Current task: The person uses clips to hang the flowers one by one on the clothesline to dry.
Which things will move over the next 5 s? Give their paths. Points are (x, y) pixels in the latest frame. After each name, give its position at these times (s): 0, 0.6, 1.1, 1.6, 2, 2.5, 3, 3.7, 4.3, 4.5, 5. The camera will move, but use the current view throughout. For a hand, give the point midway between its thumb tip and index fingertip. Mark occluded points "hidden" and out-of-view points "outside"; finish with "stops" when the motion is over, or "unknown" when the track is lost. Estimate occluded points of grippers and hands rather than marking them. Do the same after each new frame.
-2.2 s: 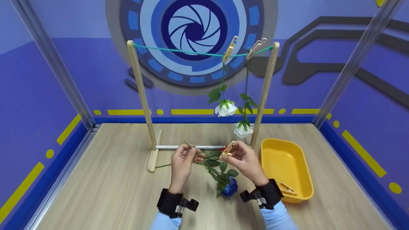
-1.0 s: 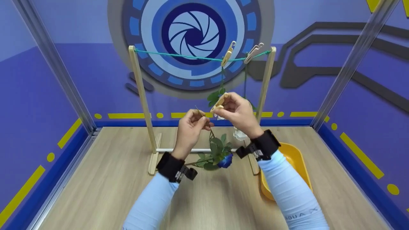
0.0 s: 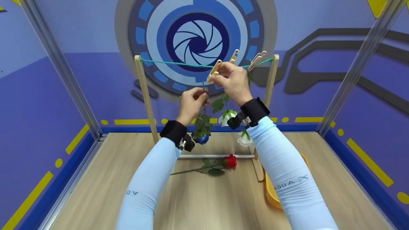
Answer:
blue rose: (203, 121) (203, 112) (203, 110) (205, 107) stops
beige hooked clothespin: (214, 71) (214, 60) (214, 59) (210, 64) stops
left hand: (210, 95) (210, 87) (210, 84) (212, 81) (212, 78) (212, 79) (215, 81) (209, 89) (202, 107) (203, 115) (202, 135)
right hand: (214, 76) (213, 64) (214, 61) (211, 65) (211, 66) (211, 66) (211, 66) (214, 68) (232, 108) (239, 122) (252, 146)

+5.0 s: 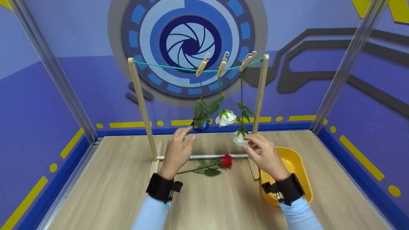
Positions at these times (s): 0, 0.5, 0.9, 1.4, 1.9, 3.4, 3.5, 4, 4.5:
beige hooked clothespin: hidden hidden hidden (285, 195) (285, 195) hidden (282, 194) (270, 169) (244, 173)
left hand: (197, 134) (197, 157) (200, 162) (210, 166) (233, 175) (249, 187) (249, 187) (248, 185) (247, 178)
right hand: (245, 145) (253, 163) (261, 168) (278, 174) (286, 185) (282, 194) (282, 191) (267, 172) (245, 174)

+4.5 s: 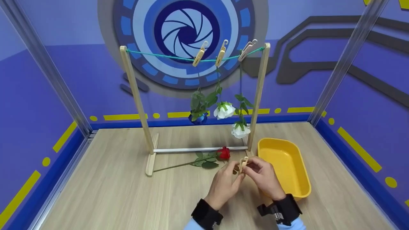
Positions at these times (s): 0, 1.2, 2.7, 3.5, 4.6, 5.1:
red rose: (196, 162) (196, 162) (196, 162) (196, 162) (197, 162) (200, 171)
left hand: (245, 171) (240, 176) (241, 172) (225, 170) (190, 170) (190, 178)

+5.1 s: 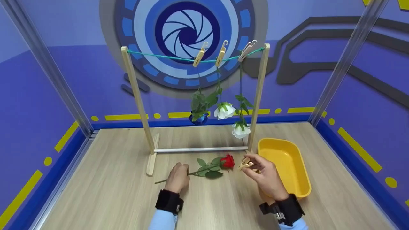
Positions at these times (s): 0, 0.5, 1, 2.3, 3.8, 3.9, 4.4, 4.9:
red rose: (200, 171) (204, 175) (204, 175) (194, 167) (172, 145) (172, 141) (172, 129) (172, 118)
beige hooked clothespin: (245, 164) (244, 165) (243, 166) (245, 164) (229, 139) (225, 134) (202, 103) (183, 75)
left hand: (190, 178) (192, 178) (191, 180) (184, 157) (176, 129) (175, 126) (175, 113) (174, 104)
right hand: (244, 164) (243, 165) (243, 165) (244, 164) (230, 139) (225, 134) (202, 104) (183, 75)

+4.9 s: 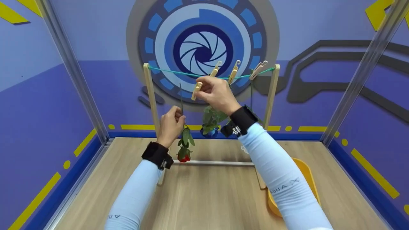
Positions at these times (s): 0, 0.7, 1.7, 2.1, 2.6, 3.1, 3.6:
red rose: (185, 130) (183, 123) (180, 119) (180, 118) (180, 119) (181, 120) (185, 120)
beige hooked clothespin: (197, 91) (190, 69) (184, 69) (183, 70) (182, 71) stops
left hand: (187, 117) (186, 109) (184, 105) (183, 105) (183, 106) (184, 105) (186, 107)
right hand: (198, 90) (190, 69) (186, 70) (185, 71) (185, 72) (183, 73) (187, 70)

